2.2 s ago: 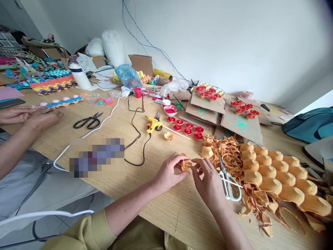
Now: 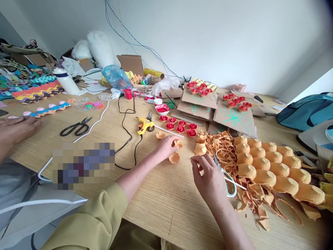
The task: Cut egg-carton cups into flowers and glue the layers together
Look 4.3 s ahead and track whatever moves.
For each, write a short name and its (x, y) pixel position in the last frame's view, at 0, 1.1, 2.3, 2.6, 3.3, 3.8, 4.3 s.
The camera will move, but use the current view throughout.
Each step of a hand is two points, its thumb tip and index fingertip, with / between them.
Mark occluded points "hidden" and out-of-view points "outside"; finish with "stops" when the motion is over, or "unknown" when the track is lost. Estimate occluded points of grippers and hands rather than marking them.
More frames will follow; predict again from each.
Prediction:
orange egg-carton flower cup: (174, 158) (173, 161) (181, 144) stops
small orange egg-carton flower cup: (177, 144) (175, 157) (181, 142) stops
orange egg-carton flower cup: (161, 135) (161, 135) (161, 135) (160, 136) (161, 136) (162, 130) (185, 149)
left hand: (176, 146)/(180, 140) (177, 165)/(179, 153) (163, 140)/(162, 132) (159, 140)/(161, 137) (159, 138)/(162, 139) (158, 133)/(162, 133) (181, 157)/(185, 159)

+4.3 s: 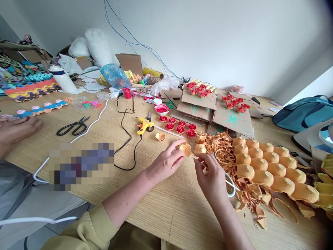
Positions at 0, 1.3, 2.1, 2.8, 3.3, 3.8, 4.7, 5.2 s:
orange egg-carton flower cup: (185, 149) (186, 162) (184, 164) stops
right hand: (197, 160)/(195, 157) (194, 163)/(188, 159) (191, 164)/(187, 164) (191, 164)/(186, 162) (191, 163)/(187, 160) (190, 163)/(187, 163) (191, 162)/(187, 161) (190, 162)/(187, 160)

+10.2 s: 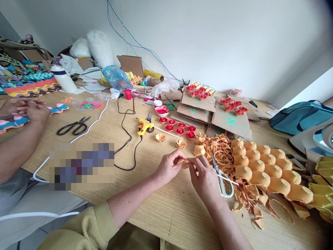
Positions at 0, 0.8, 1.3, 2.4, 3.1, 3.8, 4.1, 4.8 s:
thin white stick: (226, 178) (226, 178) (228, 181) (227, 185) (227, 184) (229, 183) stops

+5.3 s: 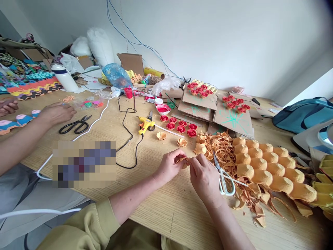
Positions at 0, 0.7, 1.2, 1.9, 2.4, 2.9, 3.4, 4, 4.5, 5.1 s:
orange egg-carton flower cup: (185, 161) (185, 161) (186, 161) (185, 160) (185, 160) (181, 155) (185, 157) (185, 160) stops
thin white stick: (232, 179) (229, 178) (230, 179) (230, 178) (231, 179) (226, 184) (228, 185) (229, 184) (229, 181) (231, 181)
left hand: (188, 160)/(187, 161) (190, 159)/(187, 161) (187, 160)/(186, 161) (186, 160)/(185, 159) (188, 159)/(186, 158) (182, 157)/(184, 153) (183, 160)/(186, 154) (187, 163)/(188, 159) (187, 162)/(186, 162) (188, 161)/(186, 160)

